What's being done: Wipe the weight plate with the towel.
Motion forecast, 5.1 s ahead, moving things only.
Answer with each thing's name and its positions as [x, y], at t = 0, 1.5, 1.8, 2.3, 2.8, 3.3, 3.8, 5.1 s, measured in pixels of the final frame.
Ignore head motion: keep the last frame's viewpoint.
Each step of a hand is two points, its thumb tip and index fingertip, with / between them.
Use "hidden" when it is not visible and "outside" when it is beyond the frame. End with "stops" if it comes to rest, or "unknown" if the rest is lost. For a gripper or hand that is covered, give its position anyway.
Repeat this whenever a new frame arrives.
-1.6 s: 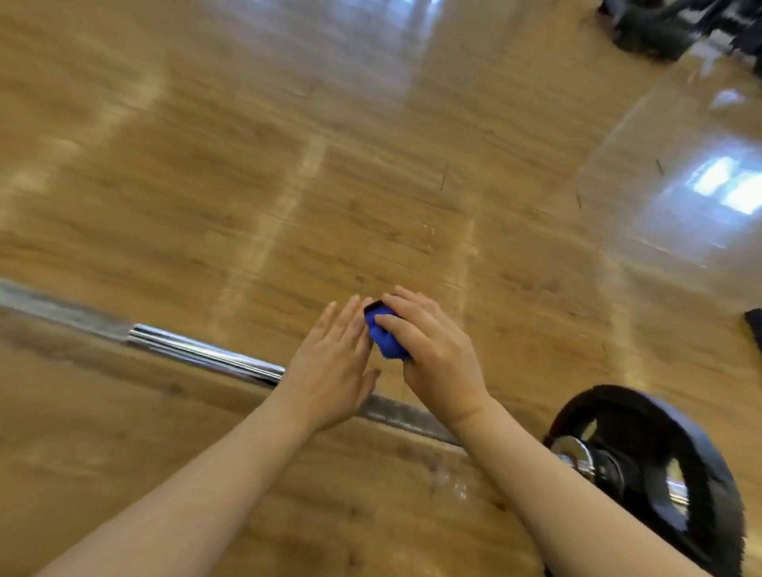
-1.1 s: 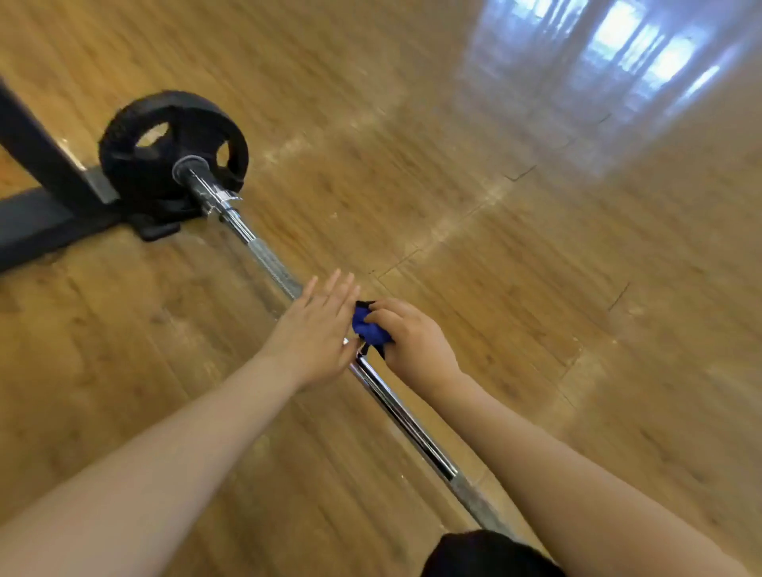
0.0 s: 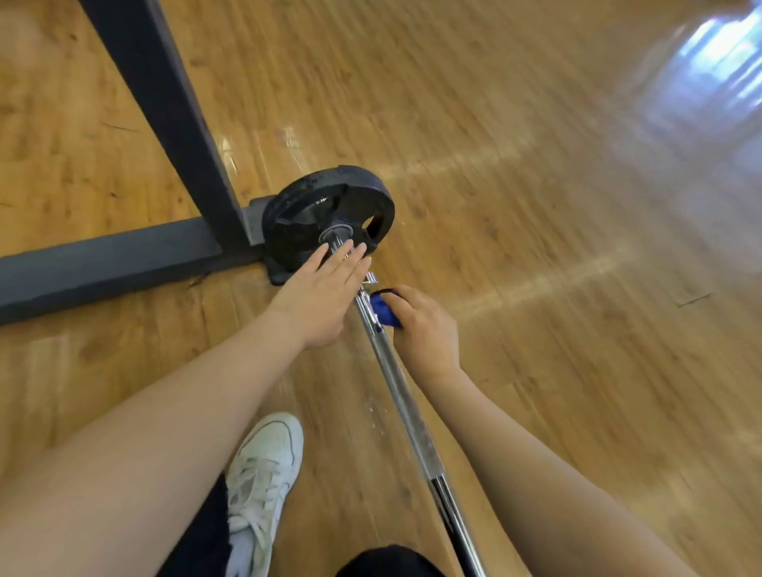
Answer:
blue towel with black trim: [386, 309] [373, 321] [375, 331] [382, 318] [369, 312] [364, 309] [370, 314] [360, 295]
left hand: [348, 300]/[370, 246] [343, 301]/[362, 261] [342, 305]/[362, 260] [343, 300]/[363, 262] [323, 290]/[345, 243] [331, 309]/[354, 263] [313, 304]/[331, 255] [314, 296]/[333, 250]
right hand: [396, 325]/[385, 307] [367, 342]/[367, 315] [375, 352]/[372, 325] [363, 331]/[359, 304] [366, 334]/[360, 311] [366, 334]/[358, 316] [367, 334]/[361, 313] [371, 303]/[363, 291]

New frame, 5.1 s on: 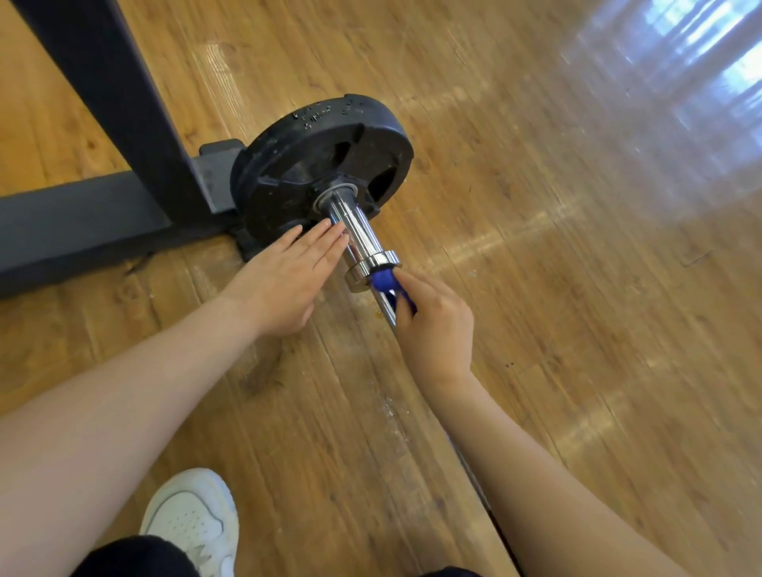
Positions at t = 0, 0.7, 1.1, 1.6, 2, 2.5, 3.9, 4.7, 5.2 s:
blue towel with black trim: [391, 287] [369, 262] [379, 309] [393, 319] [408, 279] [386, 251] [385, 256] [382, 245] [383, 276]
left hand: [320, 288]/[347, 224] [279, 287]/[309, 232] [305, 280]/[336, 226] [302, 279]/[335, 224] [302, 280]/[331, 223] [295, 282]/[326, 226] [293, 256]/[316, 198] [284, 253]/[304, 204] [287, 250]/[305, 204]
right hand: [408, 297]/[395, 281] [380, 267]/[375, 251] [402, 338]/[384, 311] [397, 343]/[385, 318] [409, 282]/[403, 260] [388, 244]/[372, 242] [356, 245]/[364, 202] [330, 223]/[345, 175] [371, 294]/[355, 253]

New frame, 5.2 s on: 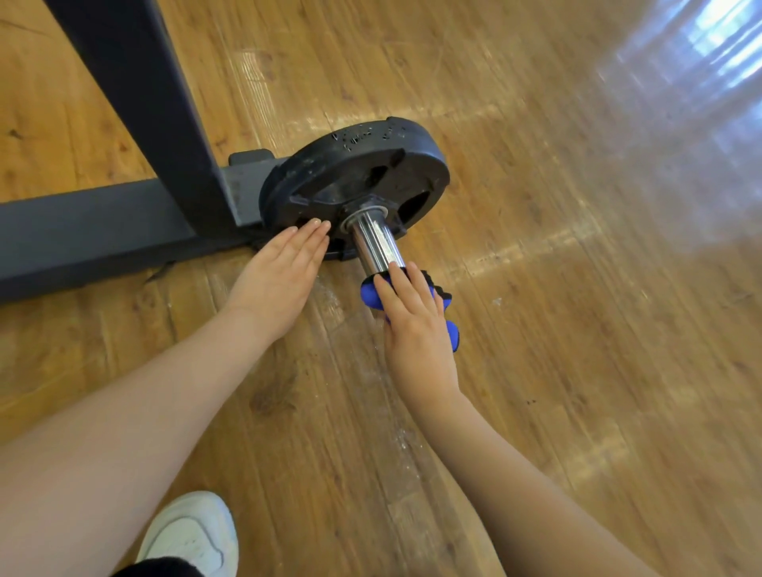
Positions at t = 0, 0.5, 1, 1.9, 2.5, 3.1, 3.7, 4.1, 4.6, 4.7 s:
blue towel with black trim: [408, 306] [438, 347] [452, 371] [404, 279] [394, 273] [394, 266] [386, 269] [376, 247] [380, 252] [379, 254]
left hand: [311, 273]/[334, 226] [308, 276]/[332, 224] [306, 279]/[330, 228] [303, 283]/[324, 228] [307, 262]/[339, 200] [296, 215]/[297, 142] [308, 204]/[295, 132] [307, 205]/[304, 132] [321, 199]/[308, 122] [319, 198]/[303, 122]
right hand: [393, 323]/[381, 280] [416, 325]/[421, 308] [422, 358]/[433, 301] [394, 259]/[387, 258] [360, 263]/[358, 239] [371, 286]/[374, 238] [378, 274]/[386, 233] [372, 250]/[394, 222] [374, 250]/[399, 204] [367, 267]/[391, 219]

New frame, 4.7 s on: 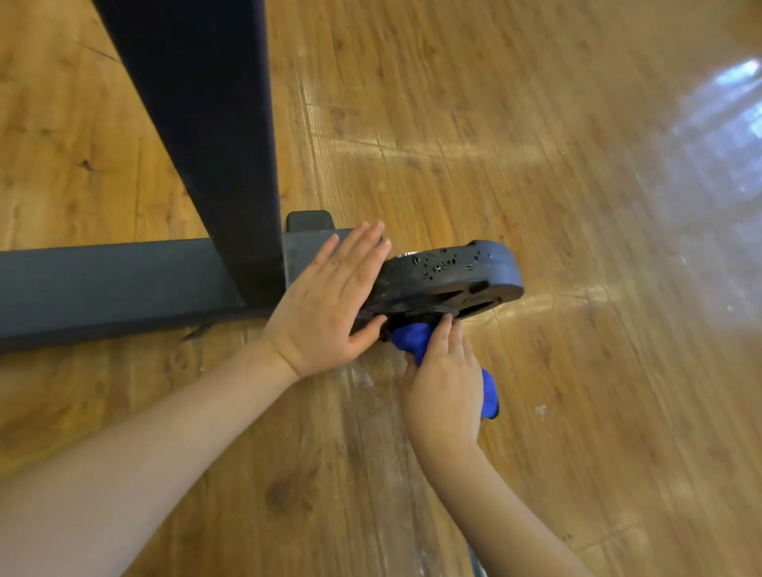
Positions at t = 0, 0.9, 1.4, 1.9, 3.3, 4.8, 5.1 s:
blue towel with black trim: [431, 357] [413, 233] [413, 238] [409, 228] hidden [361, 553] outside
left hand: [386, 307]/[385, 230] [370, 310]/[389, 247] [370, 311]/[392, 248] [369, 312]/[394, 247] [370, 311]/[394, 250] outside/[298, 504] outside
right hand: [417, 369]/[450, 321] [415, 224]/[390, 233] [419, 256]/[397, 258] [423, 270]/[402, 264] [416, 263]/[383, 263] [391, 563]/[359, 510] outside

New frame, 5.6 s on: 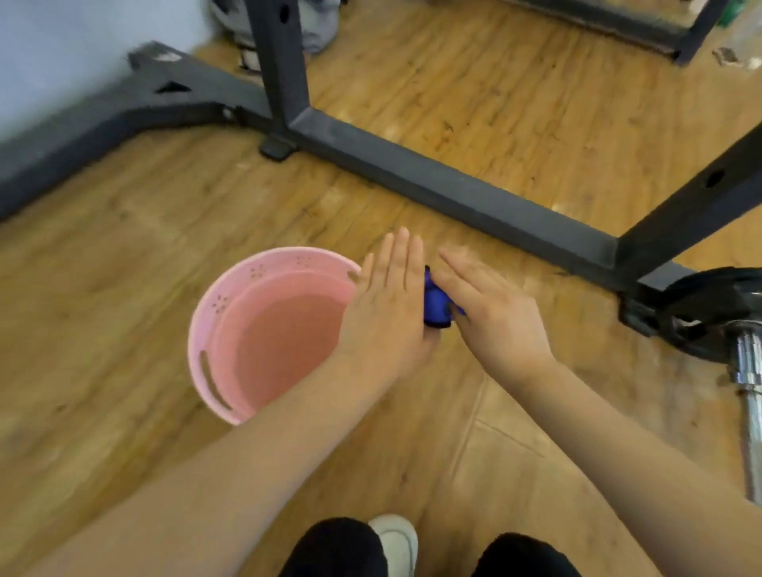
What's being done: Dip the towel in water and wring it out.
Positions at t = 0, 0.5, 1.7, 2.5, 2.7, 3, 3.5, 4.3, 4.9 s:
blue towel with black trim: [437, 301] [282, 346] [290, 358] [290, 322] [272, 328] [289, 321] [272, 325] [282, 334] [308, 331]
left hand: [435, 311]/[412, 226] [210, 351]/[163, 288] [222, 340]/[170, 288] [217, 343]/[169, 289] stops
right hand: [451, 297]/[433, 274] [300, 338]/[277, 320] [315, 343]/[267, 347] [315, 315]/[269, 300] [297, 335]/[263, 321] [293, 336]/[278, 299] [257, 295]/[274, 300] [274, 283]/[265, 302] [282, 265]/[297, 291]

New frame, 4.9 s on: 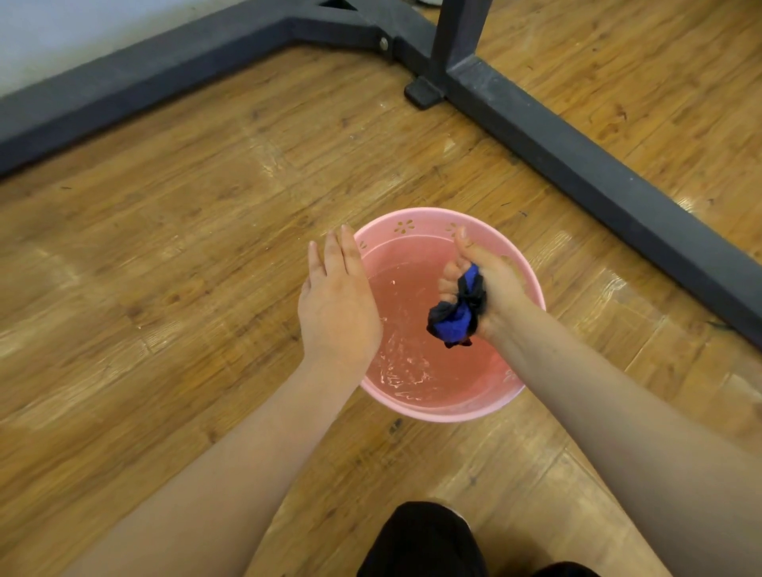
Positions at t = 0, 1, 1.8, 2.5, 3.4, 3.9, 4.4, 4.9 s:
blue towel with black trim: [458, 310] [484, 328] [460, 335] [461, 317] [469, 326] [456, 319] [471, 317] [479, 324]
right hand: [452, 230]/[462, 264] [455, 330]/[448, 319] [435, 325]/[442, 321] [442, 250]/[457, 292] [445, 252]/[453, 296] [438, 254]/[455, 292] [444, 307]/[443, 285] [459, 251]/[475, 297]

